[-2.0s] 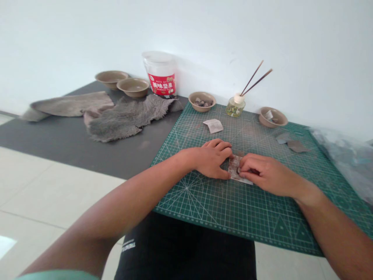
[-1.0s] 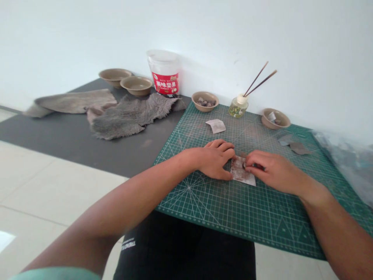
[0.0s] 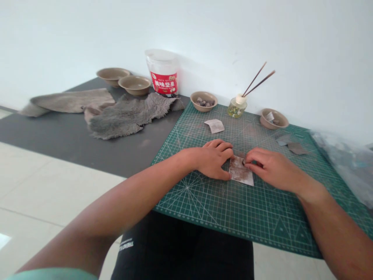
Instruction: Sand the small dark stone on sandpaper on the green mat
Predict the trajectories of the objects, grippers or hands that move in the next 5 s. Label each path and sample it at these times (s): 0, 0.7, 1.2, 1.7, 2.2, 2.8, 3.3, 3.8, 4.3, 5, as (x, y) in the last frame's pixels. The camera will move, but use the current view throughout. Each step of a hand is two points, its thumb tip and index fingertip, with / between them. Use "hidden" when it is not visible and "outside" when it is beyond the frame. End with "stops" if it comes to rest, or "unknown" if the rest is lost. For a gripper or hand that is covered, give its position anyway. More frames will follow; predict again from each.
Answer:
small dark stone: (244, 163) (244, 167) (236, 162) (243, 172) (237, 161) (234, 170) (244, 166) (236, 173) (245, 165) (240, 159)
right hand: (245, 169)/(245, 171) (244, 171)/(243, 173) (245, 168)/(242, 170) (243, 174)/(243, 176) (244, 167)/(242, 169) (241, 172)/(240, 174) (245, 171)/(246, 172) (242, 174)/(243, 176) (246, 171)/(247, 173) (241, 163)/(241, 163)

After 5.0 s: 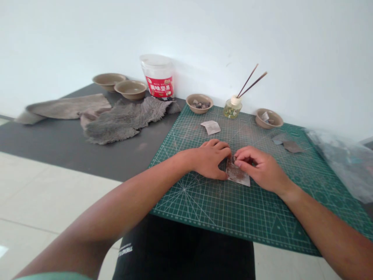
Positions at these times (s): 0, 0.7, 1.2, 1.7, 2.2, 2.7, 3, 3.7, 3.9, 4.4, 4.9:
small dark stone: (235, 159) (247, 154) (249, 154) (249, 156) (253, 162) (254, 159) (253, 156) (250, 157) (252, 157) stops
left hand: (228, 179)/(230, 160) (249, 166)/(246, 164) (254, 163)/(249, 162) (256, 163)/(252, 166) (258, 157)/(252, 167) (252, 156)/(254, 163) (251, 161)/(251, 161) (248, 164)/(249, 162) (248, 161)/(247, 162) (251, 163)/(252, 152) (251, 162)/(253, 154)
right hand: (236, 163)/(237, 163) (251, 162)/(252, 154) (250, 167)/(253, 156) (248, 170)/(250, 158) (249, 171)/(250, 157) (251, 168)/(253, 156) (248, 165)/(252, 154) (246, 166)/(250, 154) (250, 166)/(251, 155) (257, 166)/(257, 152) (257, 165)/(255, 154)

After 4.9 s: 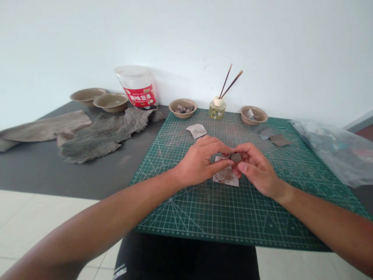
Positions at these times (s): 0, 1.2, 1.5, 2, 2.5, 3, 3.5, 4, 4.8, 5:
left hand: (233, 163)/(233, 155) (231, 163)/(234, 152) (234, 161)/(230, 156) (231, 151)/(231, 153) (228, 157)/(234, 152) (233, 157)/(230, 154) (231, 162)/(233, 152) stops
right hand: (238, 166)/(235, 154) (241, 162)/(236, 153) (237, 164)/(235, 154) (238, 163)/(234, 153) (240, 161)/(237, 151) (237, 163)/(234, 152) (239, 161)/(235, 152) (239, 155)/(235, 155) (237, 164)/(235, 153) (238, 164)/(234, 155)

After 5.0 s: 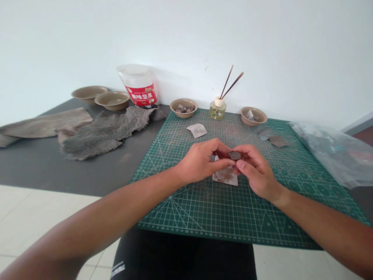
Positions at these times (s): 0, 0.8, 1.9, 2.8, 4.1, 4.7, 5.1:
small dark stone: (235, 156) (233, 158) (235, 158) (226, 149) hidden hidden hidden
brown sandpaper square with pale back: (279, 142) (279, 142) (279, 142) (279, 142) hidden (271, 132) (262, 136)
gray sandpaper piece with pale back: (265, 135) (265, 135) (265, 135) (265, 135) (265, 135) (265, 135) (253, 136)
left hand: (232, 163)/(229, 155) (232, 164)/(226, 160) (232, 164)/(234, 155) (225, 157)/(226, 151) (209, 133)/(212, 133) (207, 132)/(211, 131) (202, 129)/(206, 127)
right hand: (237, 163)/(233, 155) (235, 161)/(232, 158) (240, 164)/(236, 153) (244, 142)/(244, 138) unknown

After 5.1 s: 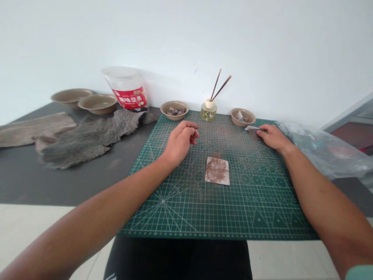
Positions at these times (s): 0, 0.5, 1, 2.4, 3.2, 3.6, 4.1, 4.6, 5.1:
dust-stained sandpaper square: (217, 170) (217, 170) (217, 170) (218, 172) (215, 159) (228, 145) (250, 142) stops
brown sandpaper square with pale back: (250, 137) (230, 147) (223, 146) (201, 164) (200, 150) (204, 152) (215, 182) (211, 188) (211, 188)
gray sandpaper piece with pale back: (239, 138) (213, 143) (207, 143) (189, 166) (185, 157) (187, 159) (179, 152) stops
left hand: (193, 131)/(197, 130) (206, 137)/(204, 140) (208, 141)/(198, 153) (205, 160)/(207, 162) (202, 144)/(203, 146) (205, 147)/(206, 148) (218, 182)/(213, 186) (216, 145)/(219, 163) (215, 147)/(223, 144)

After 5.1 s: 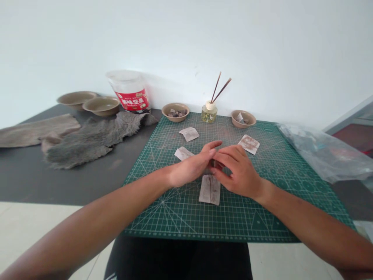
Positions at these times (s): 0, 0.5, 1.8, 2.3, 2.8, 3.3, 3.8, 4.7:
small dark stone: (210, 171) (213, 176) (210, 178) (210, 166) (207, 176) (209, 167) stops
brown sandpaper square with pale back: (210, 189) (210, 191) (208, 177) stops
left hand: (214, 148)/(223, 146) (207, 204)/(213, 179) (204, 184)/(206, 168) (204, 184)/(206, 168) stops
right hand: (215, 169)/(209, 160) (222, 181)/(213, 178) (213, 179)/(213, 180) (213, 175)/(212, 175) (211, 180)/(208, 182) (213, 172)/(210, 173) (214, 170)/(211, 172) (214, 173)/(210, 176)

